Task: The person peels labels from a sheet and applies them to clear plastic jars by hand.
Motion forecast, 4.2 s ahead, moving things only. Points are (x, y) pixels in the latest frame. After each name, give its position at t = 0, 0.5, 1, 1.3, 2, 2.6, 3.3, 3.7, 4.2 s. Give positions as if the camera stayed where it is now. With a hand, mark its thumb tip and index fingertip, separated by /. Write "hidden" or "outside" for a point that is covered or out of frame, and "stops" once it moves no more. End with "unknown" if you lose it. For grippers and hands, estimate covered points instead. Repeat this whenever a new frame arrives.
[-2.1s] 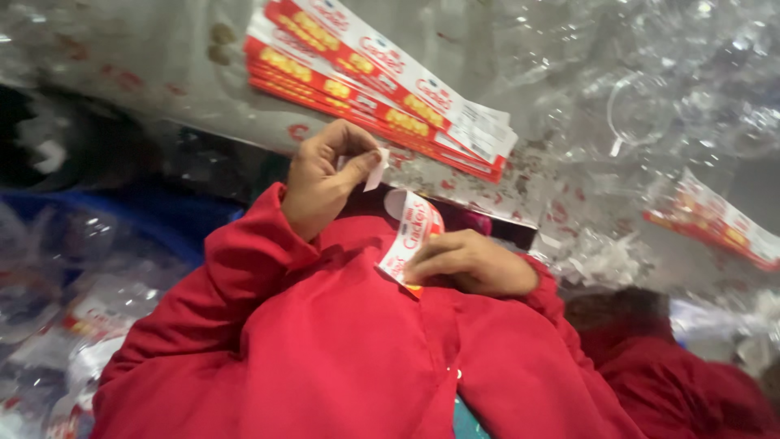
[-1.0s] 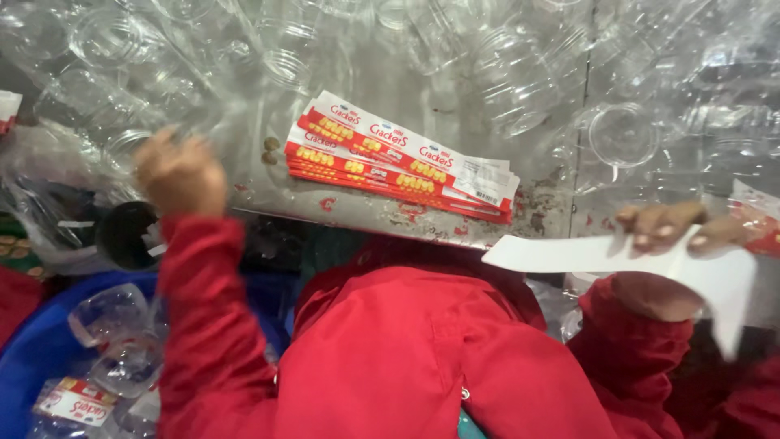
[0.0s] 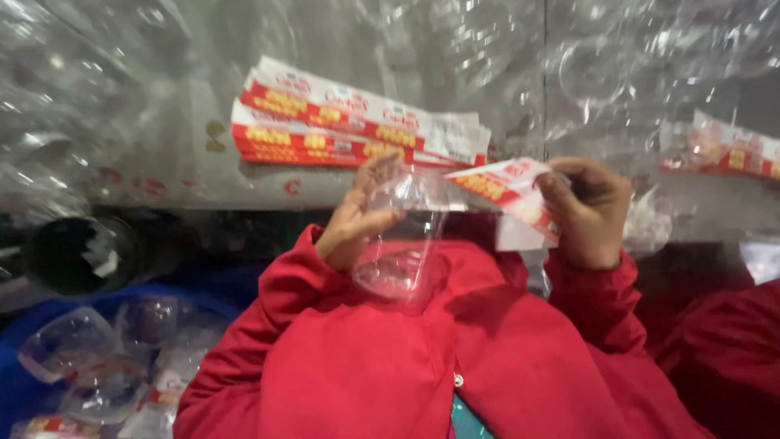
clear plastic jar: (400, 238) (424, 230) (424, 231) (426, 232) (423, 221) (443, 180) (446, 195) (124, 245) hidden
red and white crackers label: (518, 198) (430, 225) (440, 219) (438, 227) (430, 218) (439, 184) (468, 193) (121, 222) hidden
left hand: (396, 217)/(397, 154) (346, 188)/(416, 164) (352, 169)/(413, 166) (402, 223)/(418, 169) (393, 207)/(392, 161) (402, 186)/(384, 189) (427, 220)/(408, 214) (188, 248)/(147, 274) (346, 173)/(336, 162)
right hand: (545, 178)/(546, 170) (454, 210)/(448, 195) (473, 211)/(466, 200) (463, 221)/(457, 211) (447, 236)/(440, 208) (458, 227)/(441, 222) (487, 185)/(496, 174) (479, 166)/(481, 151) (446, 174)/(456, 125)

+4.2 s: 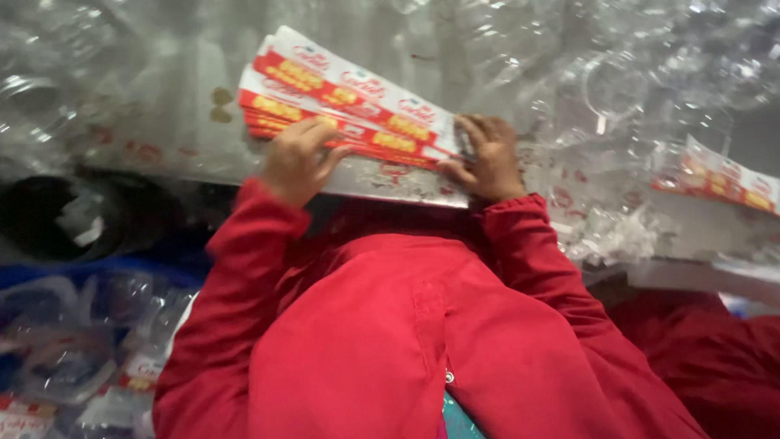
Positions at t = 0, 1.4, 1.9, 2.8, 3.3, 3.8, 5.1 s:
red and white crackers label: (366, 98) (381, 93) (433, 185) (436, 166) (455, 155) (576, 176) (433, 210)
left hand: (351, 149)/(341, 137) (385, 141)/(380, 151) (438, 170)/(430, 143) (413, 152)/(412, 147) (359, 108)/(373, 136) (417, 191)/(410, 182) (440, 200)/(443, 186)
right hand: (446, 162)/(463, 115) (453, 167)/(470, 139) (450, 185)/(463, 145) (436, 196)/(443, 188) (432, 214)/(428, 208) (670, 179)/(710, 146) (443, 224)/(444, 220)

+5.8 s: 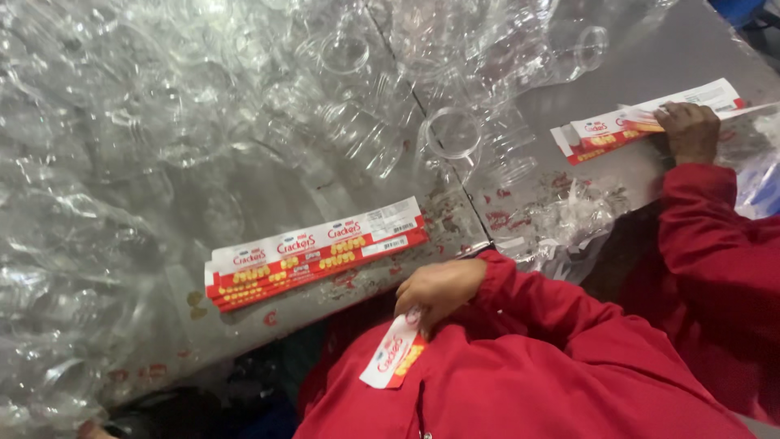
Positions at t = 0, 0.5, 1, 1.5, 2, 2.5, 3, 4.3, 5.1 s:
clear plastic jar: (363, 140) (363, 140) (363, 140) (360, 143) (355, 150) (366, 266) (392, 269) (379, 237) (362, 274)
red and white crackers label: (397, 348) (486, 205) (537, 237) (538, 205) (513, 198) (418, 243) (410, 274) (394, 257) (404, 267)
left hand: (227, 304)/(219, 303) (297, 234)/(289, 233) (399, 171)/(372, 116) (338, 151)/(314, 137) (332, 161)/(333, 159) (377, 279)/(350, 215) (328, 265)/(371, 236) (361, 264)/(351, 271) (379, 300)/(370, 279)
right hand: (429, 342)/(404, 323) (486, 210)/(487, 202) (528, 214)/(533, 207) (511, 206)/(502, 205) (504, 213)/(504, 195) (443, 225)/(440, 219) (429, 259)/(416, 240) (411, 276)/(415, 262) (430, 265)/(422, 255)

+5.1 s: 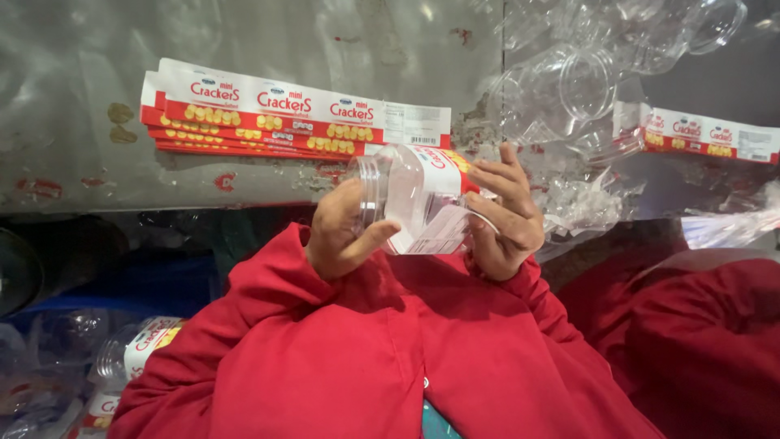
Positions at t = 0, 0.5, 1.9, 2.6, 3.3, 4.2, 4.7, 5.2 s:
clear plastic jar: (417, 199) (413, 204) hidden hidden hidden outside stops
red and white crackers label: (439, 198) (438, 200) hidden hidden hidden outside stops
red and white crackers label: (305, 112) (305, 112) (305, 112) (281, 109) (263, 104) outside (296, 159) (304, 156)
left hand: (392, 220)/(390, 192) (411, 252)/(387, 230) (130, 301)/(95, 285) (354, 154)/(358, 130) (337, 149)/(331, 152) outside (357, 218)/(357, 207) (360, 212)/(358, 205)
right hand: (471, 210)/(470, 196) (462, 203)/(462, 182) (409, 155)/(432, 95) (405, 159)/(398, 119) (393, 184)/(399, 124) (398, 165)/(390, 133) (369, 200)/(366, 175) (460, 137)/(440, 153)

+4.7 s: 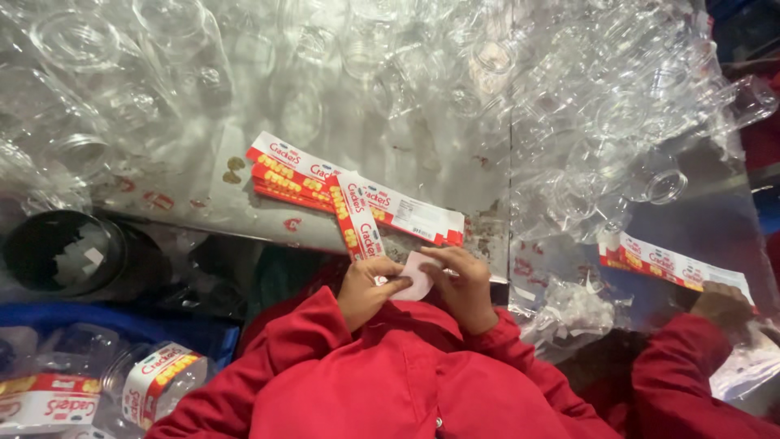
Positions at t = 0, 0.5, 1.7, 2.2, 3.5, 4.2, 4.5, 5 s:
red and white crackers label: (363, 232) (371, 231) (397, 281) (401, 270) (437, 299) (420, 294) stops
left hand: (407, 284)/(407, 275) (412, 278)/(410, 272) (423, 295)/(425, 292) (412, 291)/(417, 276) (453, 321)/(463, 300) (442, 318)/(456, 299) (439, 309)/(446, 288) (437, 313)/(443, 295)
right hand: (423, 267)/(426, 246) (497, 234)/(481, 242) (448, 285)/(451, 277) (447, 278)/(454, 261) (576, 295)/(582, 294) (553, 296)/(552, 303) (579, 306)/(577, 302) (513, 294)/(507, 283)

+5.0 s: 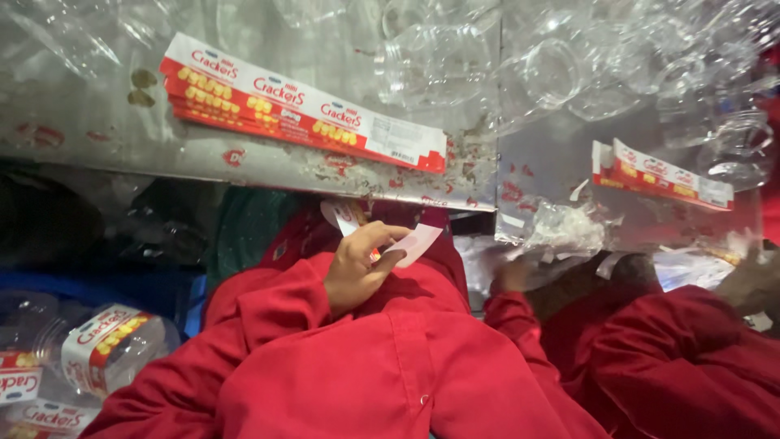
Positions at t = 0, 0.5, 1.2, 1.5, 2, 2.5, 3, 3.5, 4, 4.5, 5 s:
clear plastic jar: hidden (434, 80) (450, 43) (429, 36) (427, 228) (419, 212) (415, 218) (425, 202) (431, 197) (380, 203) hidden
red and white crackers label: (380, 238) (434, 271) (528, 254) (541, 250) (511, 225) (434, 221) (428, 235) (434, 209) (447, 201) (394, 207) hidden
left hand: (404, 254)/(410, 235) (449, 260)/(438, 255) (419, 69)/(417, 66) (391, 47)/(389, 48) (415, 215)/(426, 146) (396, 179)/(407, 151) (404, 223)/(408, 160) (381, 192)/(373, 190) (416, 233)/(395, 219) (374, 226)/(352, 223) (147, 299)/(111, 291)
right hand: (486, 225)/(480, 214) (543, 252)/(533, 234) (531, 241)/(536, 225) (554, 247)/(552, 220) (534, 214)/(539, 211) (479, 211)/(481, 198) (459, 234)/(458, 223) (427, 233)/(503, 191) (454, 207)/(459, 189) (428, 192)/(409, 185) (399, 212)/(383, 203)

